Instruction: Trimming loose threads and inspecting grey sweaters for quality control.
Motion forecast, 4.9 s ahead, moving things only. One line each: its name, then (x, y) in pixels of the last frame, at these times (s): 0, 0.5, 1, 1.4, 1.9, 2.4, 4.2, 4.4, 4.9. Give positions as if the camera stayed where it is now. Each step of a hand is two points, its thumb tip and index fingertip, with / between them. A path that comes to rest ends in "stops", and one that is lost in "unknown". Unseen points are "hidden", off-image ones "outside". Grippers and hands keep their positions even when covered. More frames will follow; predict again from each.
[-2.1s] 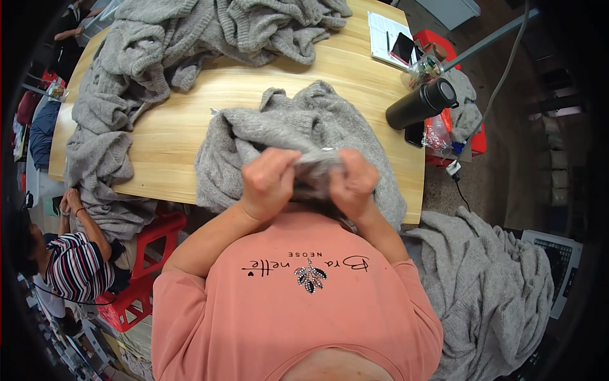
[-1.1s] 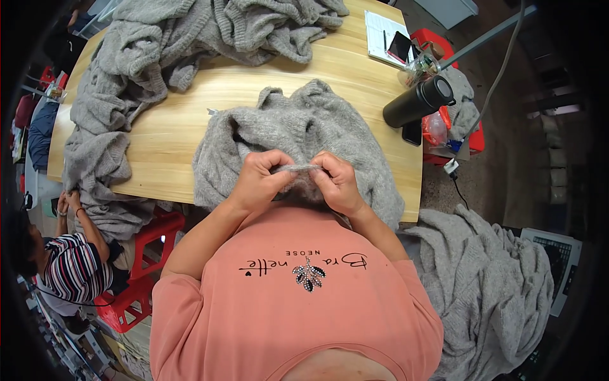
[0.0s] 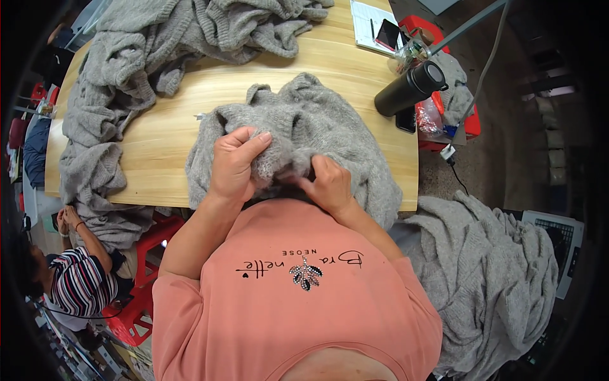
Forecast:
grey knit sweater: (297, 136) (279, 141) (353, 156) (355, 157) (338, 145) (322, 144) (311, 132) (310, 133) (305, 132)
left hand: (266, 135)/(271, 137) (248, 135)/(251, 133) (284, 165)/(282, 167) (284, 167)/(286, 174) (268, 170)/(272, 165) (278, 171)/(282, 166) (301, 142)/(298, 139) (278, 129)/(274, 128) (264, 142)/(267, 136)
right hand: (307, 175)/(315, 167) (343, 172)/(343, 156) (306, 211)/(303, 208) (299, 186)/(303, 187) (285, 178)/(282, 172) (290, 177)/(288, 173) (320, 162)/(322, 142) (335, 166)/(331, 154) (408, 142)/(407, 133)

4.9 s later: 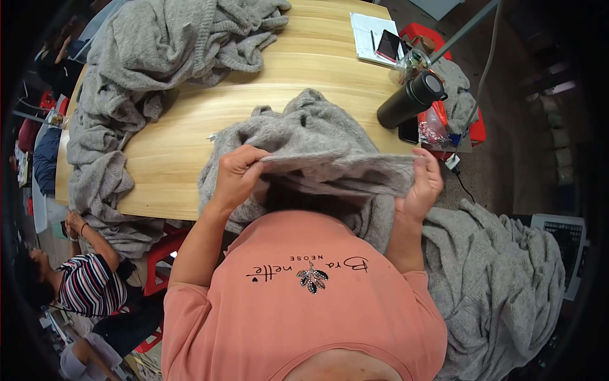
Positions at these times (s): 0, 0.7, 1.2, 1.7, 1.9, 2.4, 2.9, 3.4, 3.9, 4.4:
grey knit sweater: (306, 152) (329, 154) (356, 166) (334, 158) (305, 156) (258, 166) (261, 159) (272, 162) (300, 153) (307, 151)
left hand: (267, 164)/(270, 157) (293, 192)/(291, 187) (285, 185)/(286, 184) (225, 152)/(231, 153) (253, 159)/(255, 156) (316, 182)/(313, 190) (310, 183)/(311, 182) (302, 184)/(305, 178) (286, 179)/(292, 175) (284, 176)/(291, 170)
right hand: (408, 158)/(407, 148) (297, 189)/(302, 189) (297, 189)/(299, 180) (325, 182)/(321, 172) (356, 183)/(353, 171) (324, 195)/(321, 194) (318, 181)/(314, 179) (314, 186)/(310, 177) (301, 180)/(303, 180) (302, 175)/(303, 174)

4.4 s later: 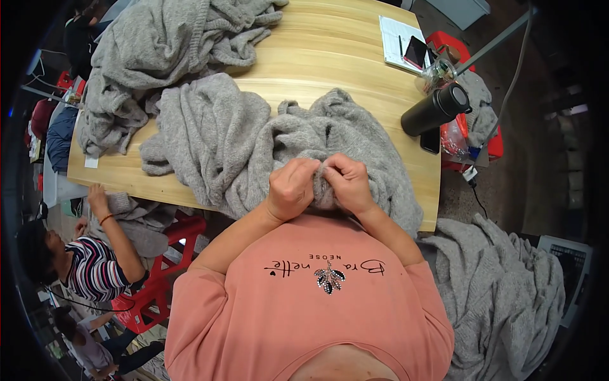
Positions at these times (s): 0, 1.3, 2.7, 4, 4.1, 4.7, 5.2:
grey knit sweater: (333, 148) (349, 149) (379, 171) (388, 194) (386, 192) (344, 155) (339, 154)
left hand: (308, 169)/(316, 164) (305, 169)/(311, 165) (307, 182)/(306, 185) (316, 174)/(317, 177) (315, 176)/(317, 179) (313, 187)/(318, 182) (310, 186)/(317, 180)
right hand: (326, 170)/(326, 170) (320, 163)/(319, 163) (311, 179)/(317, 180) (321, 202)/(321, 201) (324, 201)/(324, 201) (327, 188)/(327, 186) (324, 187)/(325, 182)

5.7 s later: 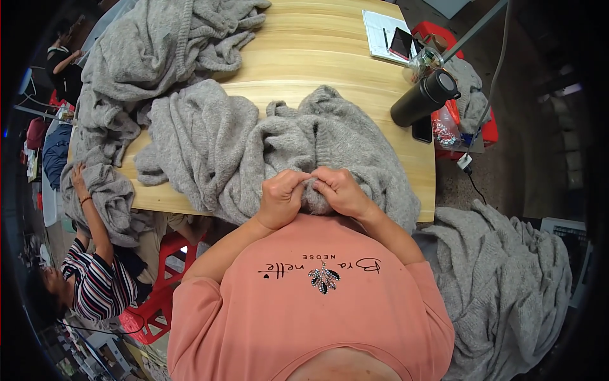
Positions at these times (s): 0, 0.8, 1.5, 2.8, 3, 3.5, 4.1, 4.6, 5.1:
grey knit sweater: (328, 150) (327, 147) (320, 167) (405, 196) (362, 159) (343, 101) stops
grey knit sweater: (198, 141) (198, 141) (198, 141) (198, 141) (198, 141) (194, 143) (265, 152) (270, 151) (224, 120)
left hand: (300, 181)/(307, 177) (310, 180)/(313, 177) (295, 240)/(294, 231) (395, 68)/(402, 66) (329, 74)/(326, 66) (243, 157)/(235, 144) (259, 194)/(248, 176) (257, 188)/(251, 184) (102, 62)/(102, 51)
right hand: (312, 185)/(315, 182) (322, 173)/(322, 171) (324, 180)/(321, 153) (417, 275)/(439, 251) (388, 209)/(413, 186) (318, 185)/(319, 145) (405, 156)/(397, 146) (356, 179)/(348, 164) (393, 156)/(390, 136)

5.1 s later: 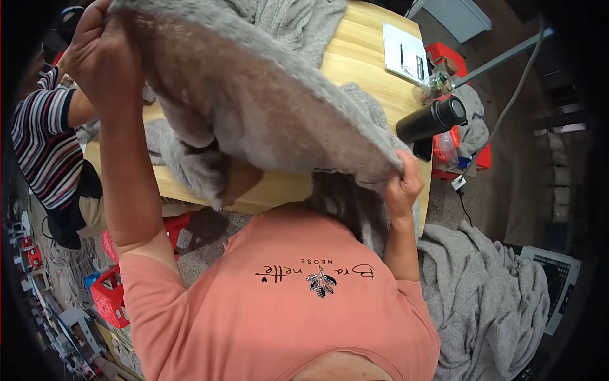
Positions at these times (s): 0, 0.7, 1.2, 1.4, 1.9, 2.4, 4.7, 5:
grey knit sweater: (257, 110) (259, 143) (270, 148) (289, 151) (299, 135) (264, 135) (332, 147) (341, 171)
left hand: (131, 16)/(134, 5) (305, 186)/(309, 170) (278, 176)/(279, 171) (207, 139)/(208, 139) (161, 133)/(163, 134) (231, 126)/(216, 116) (146, 44)/(155, 40) (302, 143)/(311, 116)
right hand: (400, 171)/(401, 152) (322, 208)/(318, 199) (348, 170)/(343, 157) (402, 150)/(393, 140) (461, 173)/(447, 153) (366, 158)/(364, 135) (445, 215)/(434, 187) (361, 176)/(369, 165)

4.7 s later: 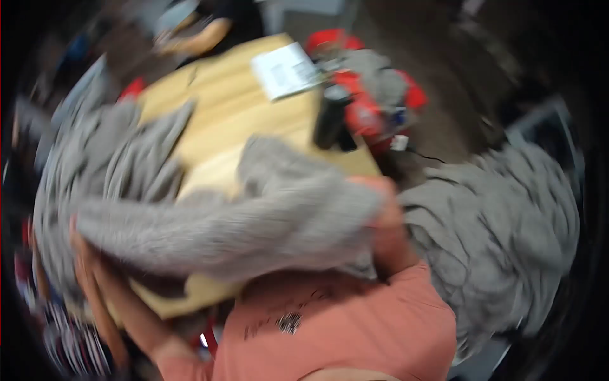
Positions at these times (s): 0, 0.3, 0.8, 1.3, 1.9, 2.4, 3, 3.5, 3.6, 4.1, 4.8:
grey knit sweater: (224, 233) (256, 230) (237, 228) (265, 222) (237, 231) (224, 236) (214, 237) (213, 235) (211, 234) (210, 236) (213, 231)
left hand: (83, 218)/(87, 212) (232, 223)/(223, 200) (193, 220)/(192, 213) (248, 250)/(242, 242) (258, 255)/(250, 250) (228, 268)/(229, 258) (251, 254)/(250, 252) (270, 257)/(267, 255) (268, 258)/(268, 256) (258, 248)/(259, 245) (256, 252)/(257, 247)
right hand: (354, 214)/(333, 194) (291, 217)/(292, 203) (284, 225)/(274, 219) (379, 167)/(381, 160) (309, 240)/(292, 221) (289, 242)/(279, 231) (300, 242)/(278, 219) (270, 256)/(265, 253) (270, 253)/(264, 251) (275, 270)/(272, 270) (269, 253)/(267, 253)

